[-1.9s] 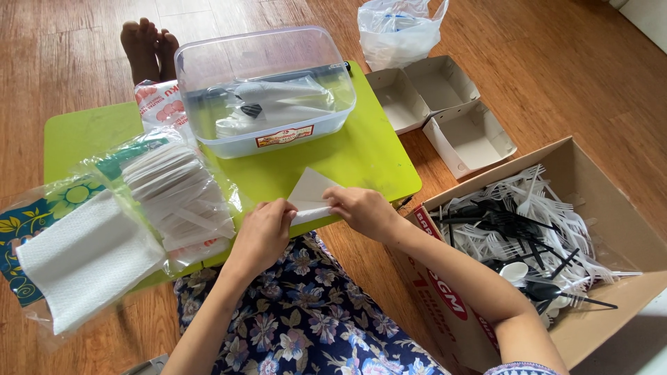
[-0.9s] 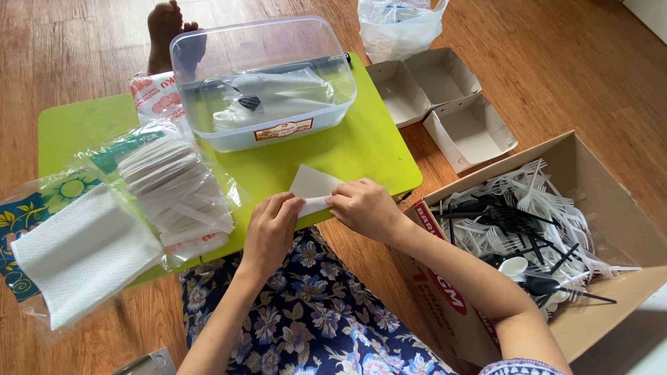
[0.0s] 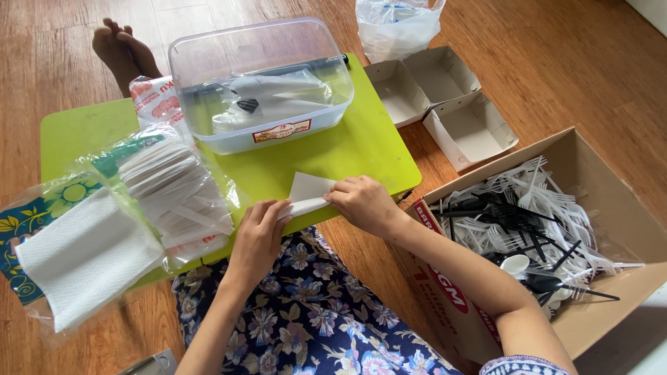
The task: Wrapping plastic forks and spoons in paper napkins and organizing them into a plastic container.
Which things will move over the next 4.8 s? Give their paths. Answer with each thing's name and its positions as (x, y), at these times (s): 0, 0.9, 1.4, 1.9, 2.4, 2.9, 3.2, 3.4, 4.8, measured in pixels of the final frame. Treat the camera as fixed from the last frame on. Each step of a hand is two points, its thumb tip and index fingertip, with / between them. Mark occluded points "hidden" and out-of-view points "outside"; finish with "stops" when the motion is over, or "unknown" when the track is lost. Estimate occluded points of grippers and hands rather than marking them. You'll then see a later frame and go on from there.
white napkin roll with black plastic cutlery: (308, 199) (311, 201) (312, 201) (311, 199) (310, 197) (310, 195) (309, 195) (313, 192) (316, 214)
left hand: (289, 216)/(290, 201) (290, 205)/(289, 204) (289, 209)/(294, 199) (301, 216)/(296, 201) (300, 213)/(293, 202) (297, 204)/(287, 201) (293, 201)/(285, 186) (309, 209)/(309, 192) (309, 227)/(310, 203)
right hand: (332, 200)/(333, 203) (337, 191)/(335, 193) (340, 194)/(336, 193) (337, 195)/(333, 191) (331, 189)/(333, 189) (333, 187)/(334, 185) (331, 185)/(331, 183) (330, 185)/(330, 182) (326, 222)/(326, 208)

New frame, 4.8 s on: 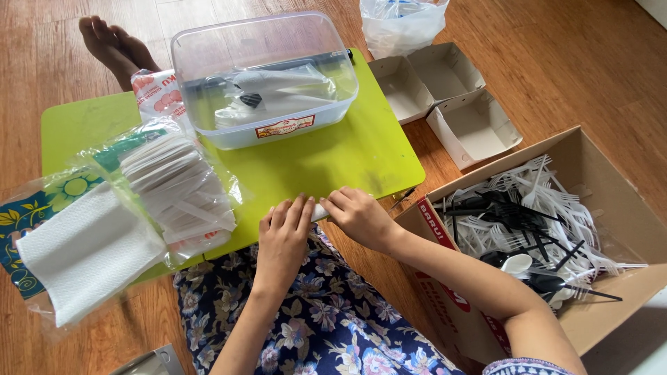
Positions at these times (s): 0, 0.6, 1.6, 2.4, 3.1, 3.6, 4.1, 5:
white napkin roll with black plastic cutlery: (318, 211) (311, 202) (314, 212) (300, 206) (316, 225) (338, 199) (344, 210) (344, 212)
left hand: (311, 225)/(312, 200) (311, 208)/(286, 168) (316, 220)/(327, 216) (294, 204)/(317, 201) (263, 208)/(331, 227) (309, 246)/(317, 213) (321, 237)/(321, 221) (300, 231)/(305, 225)
right hand: (328, 219)/(328, 206) (332, 212)/(333, 210) (326, 238)/(315, 251) (319, 226)/(296, 224) (307, 227)/(292, 228) (328, 198)/(315, 197) (320, 209)/(333, 210) (329, 202)/(349, 204)

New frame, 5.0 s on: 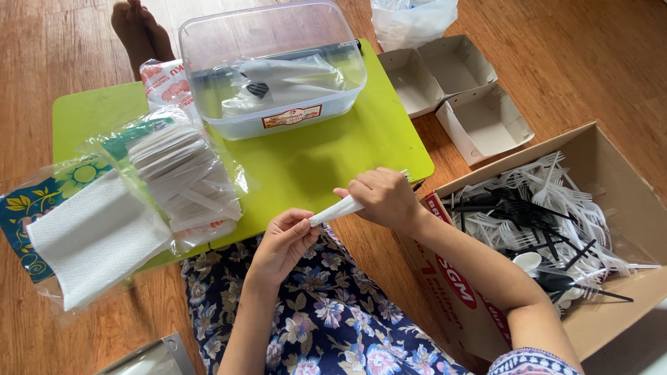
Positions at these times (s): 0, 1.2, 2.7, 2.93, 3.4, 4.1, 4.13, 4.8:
clear plastic sleeve: hidden hidden hidden hidden hidden (329, 323) (333, 322) (298, 244)
left hand: (307, 221)/(312, 215) (311, 212)/(324, 214) (222, 250)/(224, 240) (236, 246)/(222, 234) (228, 253)/(234, 241) (348, 316)/(334, 323) (350, 312)/(333, 320) (300, 232)/(294, 229)
right hand: (338, 193)/(357, 195) (348, 184)/(357, 192) (350, 190)/(356, 195) (356, 191)/(355, 195) (356, 191)/(356, 195) (341, 184)/(356, 194) (341, 184)/(356, 193) (353, 190)/(353, 195)

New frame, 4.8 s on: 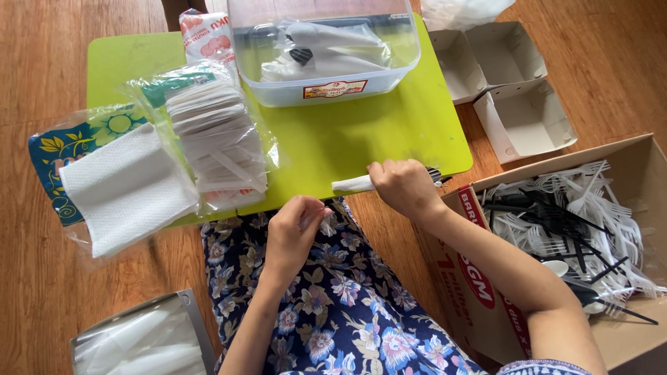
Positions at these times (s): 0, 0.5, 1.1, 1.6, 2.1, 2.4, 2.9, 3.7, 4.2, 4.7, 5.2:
white napkin roll with black plastic cutlery: (377, 181) (375, 182) (367, 194) (373, 196) (370, 200) (378, 195) (380, 192) (425, 163) (398, 170) (383, 184) (380, 196)
clear plastic sleeve: (324, 222) (306, 221) (308, 230) (315, 227) (314, 224) (308, 219) (314, 212) (299, 259) (297, 238) (309, 231) (318, 228)
left hand: (327, 210)/(321, 206) (317, 210)/(315, 198) (323, 214)/(318, 206) (330, 210)/(329, 209) (326, 213)/(324, 207) (321, 206)/(310, 192) (331, 191)/(321, 187) (313, 212)/(307, 196) (328, 211)/(316, 201) (332, 218)/(322, 211) (341, 227)/(323, 219)
right hand: (384, 174)/(383, 179) (376, 171)/(380, 180) (360, 179)/(370, 189) (356, 181)/(373, 189) (358, 184)/(375, 192) (367, 176)/(384, 188) (370, 173)/(387, 185) (424, 161)/(423, 166) (394, 164)/(398, 171) (368, 169)/(385, 179) (362, 181)/(381, 189)

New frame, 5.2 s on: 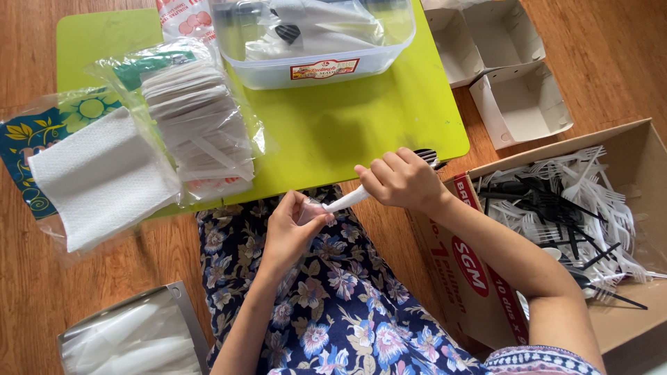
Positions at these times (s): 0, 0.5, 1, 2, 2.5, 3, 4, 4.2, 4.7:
white napkin roll with black plastic cutlery: (375, 185) (374, 194) (366, 200) (339, 183) (339, 201) (325, 204) (323, 212) (321, 206) outside
clear plastic sleeve: (311, 219) (301, 258) (304, 253) (322, 220) (328, 225) (323, 215) (324, 216) (322, 208) (345, 23)
left hand: (335, 218)/(315, 210) (338, 225)/(336, 219) (339, 220)/(334, 207) (337, 216)/(333, 185) (341, 210)/(331, 181) (339, 201)/(328, 175) (342, 208)/(338, 204) (337, 202)/(333, 196) outside
right hand: (356, 170)/(376, 178) (357, 177)/(378, 185) (350, 185)/(366, 190) (359, 192)/(349, 148) (350, 180)/(345, 171) (344, 196)/(329, 188) (348, 202)/(337, 196) (353, 187)/(344, 176) (376, 158)/(371, 155)

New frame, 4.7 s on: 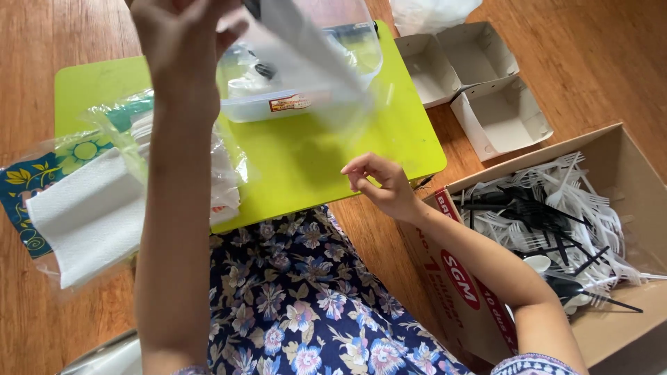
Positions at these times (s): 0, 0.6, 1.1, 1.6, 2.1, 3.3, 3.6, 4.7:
white napkin roll with black plastic cutlery: (302, 44) (301, 19) (296, 33) stops
clear plastic sleeve: (311, 63) (305, 27) (298, 34) stops
left hand: (241, 4)/outside outside/(249, 1) outside (259, 179)/(229, 149) (192, 270)/(183, 258) (97, 302)/(77, 295) (106, 303)/(73, 294) (65, 206)/(27, 213)
right hand: (356, 180)/(349, 178) (348, 185)/(338, 181) (338, 193)/(330, 192) (329, 206)/(325, 208) (233, 261)/(212, 257) (96, 249)/(85, 245) (91, 235)/(53, 252) (100, 233)/(90, 218)

